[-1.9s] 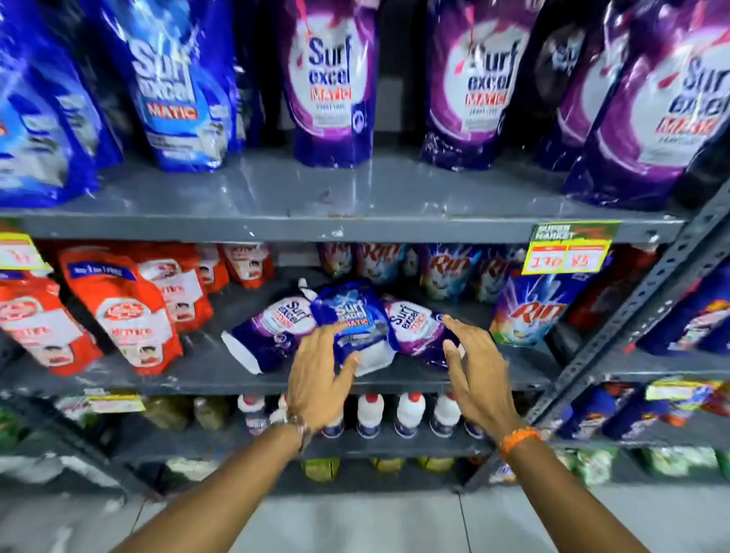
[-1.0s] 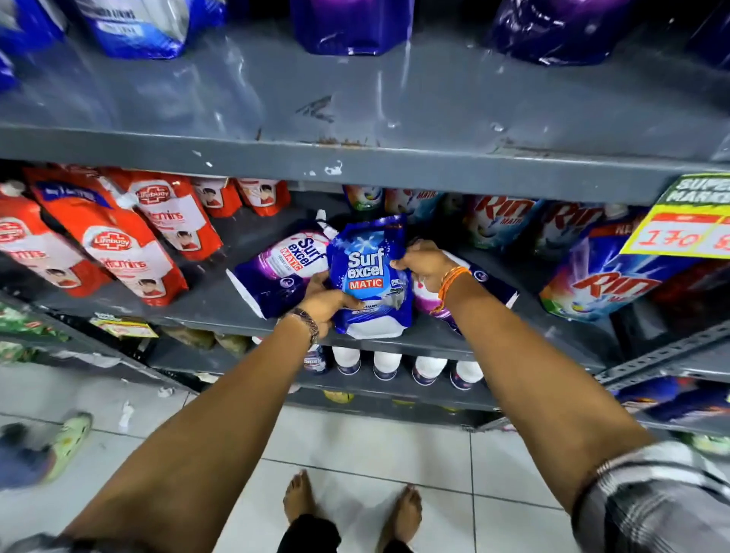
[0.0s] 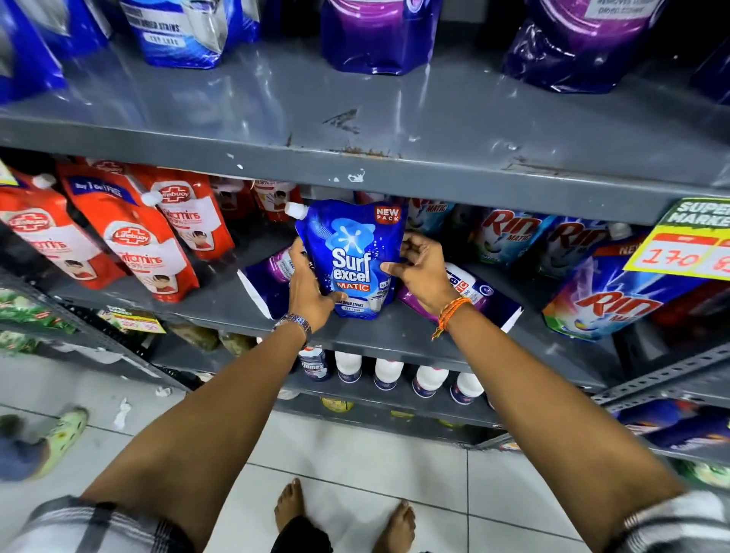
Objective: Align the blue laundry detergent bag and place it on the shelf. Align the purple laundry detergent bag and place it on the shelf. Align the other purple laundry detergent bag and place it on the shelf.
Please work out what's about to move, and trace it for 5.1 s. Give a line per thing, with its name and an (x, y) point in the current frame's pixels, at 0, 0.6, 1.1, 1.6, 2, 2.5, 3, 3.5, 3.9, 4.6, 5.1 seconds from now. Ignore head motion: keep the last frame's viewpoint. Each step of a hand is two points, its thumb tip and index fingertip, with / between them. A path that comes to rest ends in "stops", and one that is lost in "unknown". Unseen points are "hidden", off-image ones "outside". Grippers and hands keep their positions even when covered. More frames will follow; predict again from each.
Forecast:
purple Surf Excel detergent pouch: (470, 296) (453, 300) (459, 324) (487, 285) (498, 273) stops
purple Surf Excel detergent pouch: (268, 282) (268, 282) (268, 282) (268, 282) (268, 282) (268, 282) (268, 282) (261, 281) (235, 270) (239, 227) (243, 215)
left hand: (348, 296)/(311, 240) (365, 328)/(334, 312) (439, 330)/(434, 310) (459, 291)/(447, 244) (467, 286)/(449, 250) (452, 319)/(446, 268) (263, 265)/(255, 248) (259, 290)/(263, 287) (236, 299)/(239, 263) (250, 264)/(223, 221) (248, 273)/(224, 229)
right hand: (382, 272)/(393, 245) (460, 292)/(467, 275) (470, 334)/(477, 322) (496, 312)/(517, 272) (504, 301)/(543, 263) (504, 325)/(542, 298) (307, 313)/(314, 311) (283, 289)/(294, 291) (258, 306)/(283, 277) (273, 262)/(300, 234) (279, 288)/(309, 257)

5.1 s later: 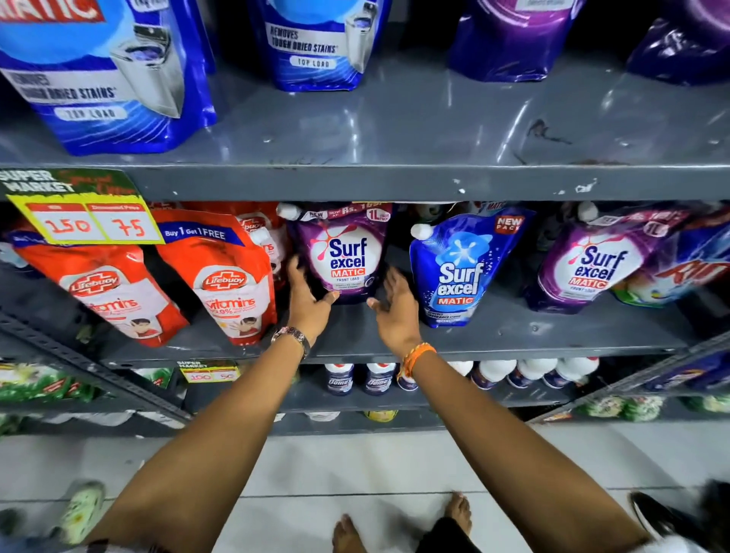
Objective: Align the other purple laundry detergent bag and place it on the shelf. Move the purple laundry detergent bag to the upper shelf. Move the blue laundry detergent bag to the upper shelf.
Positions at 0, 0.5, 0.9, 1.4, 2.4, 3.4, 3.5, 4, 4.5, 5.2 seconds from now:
blue Surf Excel detergent pouch: (461, 269) (461, 269) (461, 269) (461, 269) (461, 269) (460, 269) (458, 273) (492, 323) (546, 272) outside
purple Surf Excel detergent pouch: (598, 260) (598, 260) (597, 259) (588, 289) (347, 289) stops
left hand: (336, 299)/(300, 256) (465, 354)/(466, 323) (572, 312)/(533, 263) (562, 342)/(528, 298) (330, 342)/(312, 295) (457, 321)/(400, 280) (452, 316)/(405, 276) (474, 367)/(444, 317) (507, 362)/(450, 263) (337, 79)/outside
right hand: (372, 309)/(392, 272) (584, 342)/(588, 323) (607, 302)/(622, 263) (595, 326)/(595, 305) (373, 322)/(374, 296) (489, 277)/(490, 255) (487, 276)/(485, 259) (528, 322)/(524, 317) (633, 254)/(622, 238) outside

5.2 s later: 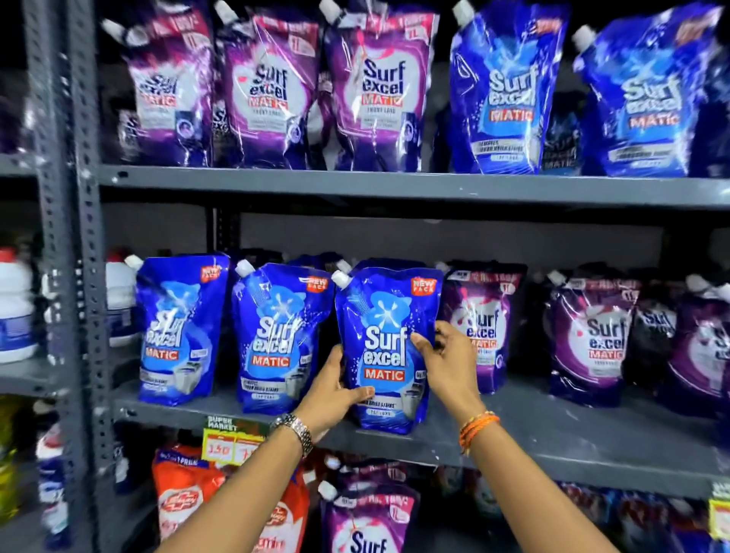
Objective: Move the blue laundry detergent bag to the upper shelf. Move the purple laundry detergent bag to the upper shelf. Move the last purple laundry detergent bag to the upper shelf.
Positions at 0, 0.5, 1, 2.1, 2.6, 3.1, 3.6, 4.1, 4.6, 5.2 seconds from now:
purple Surf Excel detergent pouch: (367, 527) (367, 527) (367, 527) outside (540, 389) (513, 350) stops
purple Surf Excel detergent pouch: (371, 473) (371, 473) (371, 473) (371, 473) (371, 473) (371, 473) (371, 473) (371, 473) (368, 509) outside
left hand: (372, 394)/(359, 348) (375, 392)/(350, 346) outside/(321, 533) outside (551, 484)/(494, 420) (520, 418)/(475, 371) (473, 459)/(445, 415) outside/(352, 533) outside/(326, 503) outside
right hand: (414, 335)/(419, 331) (419, 338)/(432, 325) (433, 529)/(436, 515) outside (600, 347)/(597, 383) (555, 317)/(555, 338) (592, 373)/(594, 360) (443, 528)/(444, 517) (398, 504)/(395, 489) outside

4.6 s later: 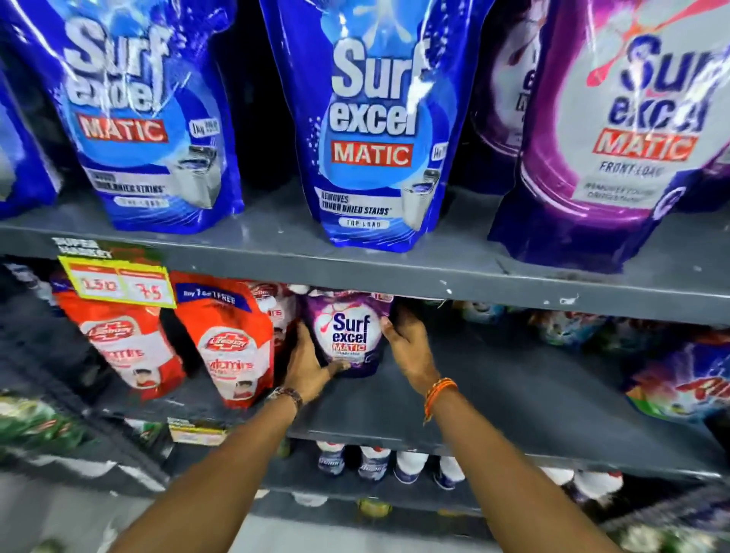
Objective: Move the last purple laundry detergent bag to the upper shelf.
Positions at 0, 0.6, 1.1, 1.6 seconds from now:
purple Surf Excel detergent pouch: (348, 331) (468, 465) outside outside
left hand: (351, 366)/(301, 321) (445, 514)/(393, 437) outside outside
right hand: (383, 323)/(380, 308) (528, 449)/(517, 450) outside outside

